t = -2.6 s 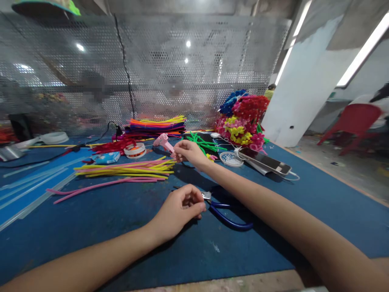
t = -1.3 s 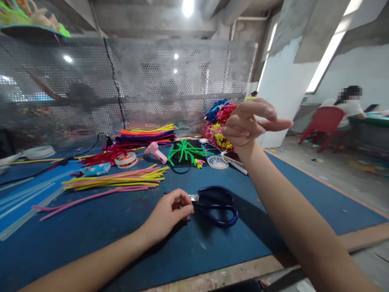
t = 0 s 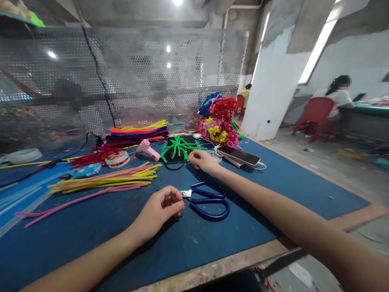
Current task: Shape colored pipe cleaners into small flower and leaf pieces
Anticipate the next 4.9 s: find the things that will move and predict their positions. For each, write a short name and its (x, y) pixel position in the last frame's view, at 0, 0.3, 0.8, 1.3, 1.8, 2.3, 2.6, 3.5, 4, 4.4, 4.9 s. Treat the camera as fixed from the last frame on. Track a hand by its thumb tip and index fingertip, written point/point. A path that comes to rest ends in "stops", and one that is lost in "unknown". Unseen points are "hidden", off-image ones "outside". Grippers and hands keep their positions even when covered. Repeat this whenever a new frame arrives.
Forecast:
small pink pipe cleaner scrap: (191, 165) (192, 167) (193, 174) (197, 179) (198, 179) (198, 179) (198, 179) (197, 173) hidden hidden hidden
small yellow pipe cleaner scrap: (193, 160) (193, 161) (189, 166) (188, 168) (194, 159) (196, 172) hidden hidden (212, 156) (209, 156) hidden
right hand: (190, 160)/(190, 161) (191, 156)/(189, 162) (190, 163)/(184, 162) (187, 164)/(185, 164) (192, 164)/(191, 161) (189, 183)/(191, 182) (203, 151)/(212, 162) (193, 170)/(199, 172) (205, 151)/(205, 151) (203, 153)/(205, 153) (209, 144)/(215, 151)

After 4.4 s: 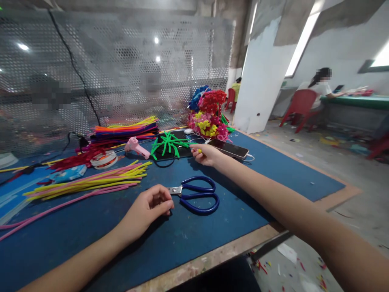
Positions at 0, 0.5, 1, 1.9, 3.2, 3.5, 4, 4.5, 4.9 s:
left hand: (175, 201)/(170, 202) (175, 201)/(170, 202) (174, 202)/(170, 203) (167, 212)/(172, 203) (165, 195)/(176, 204) (169, 198)/(175, 207) (173, 181)/(170, 188) (181, 158)/(180, 153) (176, 156)/(177, 152)
right hand: (193, 148)/(194, 148) (198, 138)/(205, 145) (225, 135)/(228, 137) (229, 146)/(234, 148) (243, 132)/(246, 140) (244, 152)/(240, 153) (244, 155)/(239, 156) (217, 157)/(217, 159) (181, 139)/(187, 143)

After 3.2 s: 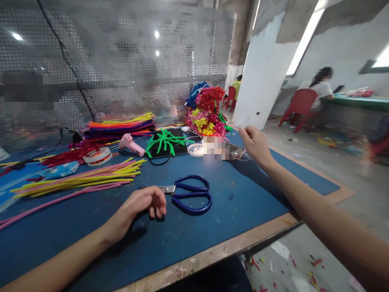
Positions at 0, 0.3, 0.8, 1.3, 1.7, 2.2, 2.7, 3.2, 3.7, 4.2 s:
left hand: (154, 195)/(166, 204) (158, 198)/(166, 207) (164, 180)/(160, 187) (175, 156)/(175, 151) (171, 154)/(172, 150) (174, 153)/(173, 153) (176, 155)/(173, 152) (172, 141)/(173, 126) (173, 138)/(175, 127) (176, 133)/(177, 127)
right hand: (239, 130)/(242, 139) (239, 151)/(235, 152) (239, 154)/(234, 155) (212, 156)/(212, 158) (177, 136)/(183, 141) (184, 130)/(190, 139) (185, 137)/(189, 140) (175, 148)/(171, 149) (176, 144)/(173, 145) (181, 136)/(179, 139)

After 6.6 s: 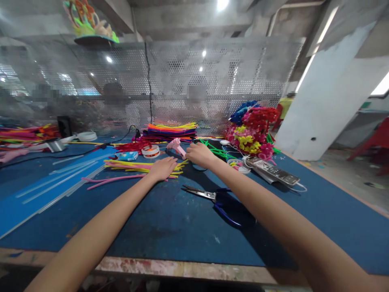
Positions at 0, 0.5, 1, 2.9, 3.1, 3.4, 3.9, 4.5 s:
blue-handled scissors: (216, 198) (216, 198) (216, 198) (216, 198) (216, 198) (216, 198) (216, 198) (217, 185)
yellow pipe cleaner: hidden (215, 131) (278, 132) (227, 198) stops
pink pipe cleaner: hidden hidden hidden (144, 165) (148, 164) (157, 164) (167, 165) (163, 166)
left hand: (176, 163)/(178, 160) (177, 166)/(179, 162) (176, 167)/(179, 163) (169, 152)/(169, 157) (172, 158)/(172, 152) (155, 178)/(161, 157) (164, 170)/(163, 168) (163, 165)/(160, 165)
right hand: (189, 158)/(189, 160) (241, 140)/(241, 143) (231, 155)/(231, 154) unknown

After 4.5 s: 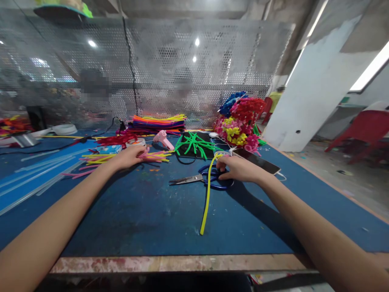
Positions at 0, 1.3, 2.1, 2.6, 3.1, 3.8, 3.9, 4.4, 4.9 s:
blue-handled scissors: (202, 177) (201, 179) (201, 179) (201, 179) (202, 179) (199, 190) (199, 190) (199, 180) (195, 166)
yellow pipe cleaner: (208, 188) (208, 188) (208, 188) (208, 188) (208, 188) (185, 187) (186, 187) (210, 136) (214, 130)
pink pipe cleaner: (137, 158) (118, 165) stops
left hand: (146, 158)/(143, 159) (193, 162)/(198, 157) (194, 162)/(197, 156) (194, 162)/(197, 156) (198, 173)/(197, 168) (186, 172)/(188, 168) (185, 173)/(187, 167) (185, 172)/(183, 167) (180, 164)/(174, 162)
right hand: (220, 178)/(218, 170) (198, 156)/(199, 158) (201, 153)/(201, 153) unknown

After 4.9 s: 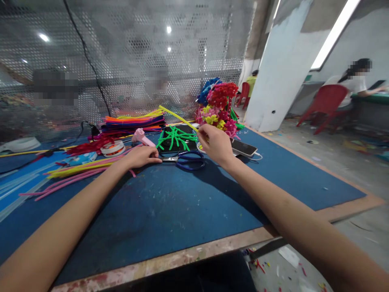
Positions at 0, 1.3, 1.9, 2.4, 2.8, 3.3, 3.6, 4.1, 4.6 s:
blue-handled scissors: (177, 160) (186, 157) stops
yellow pipe cleaner: (182, 120) (219, 137) outside (381, 250) (367, 238) (239, 142) (208, 108) (192, 137) (223, 166)
left hand: (161, 161)/(156, 159) (173, 144)/(194, 152) (194, 159)/(195, 150) (288, 244)/(339, 264) (283, 241)/(311, 250) (188, 154)/(195, 141) (176, 142)/(168, 129) (176, 143)/(172, 136) (163, 137)/(177, 140)
right hand: (201, 133)/(198, 136) (196, 131)/(202, 132) (189, 146)/(189, 147) (171, 161)/(170, 162) (171, 162)/(169, 162) (166, 162)/(167, 161) (162, 166)/(168, 171) (164, 162)/(168, 166) (166, 169)/(169, 170)

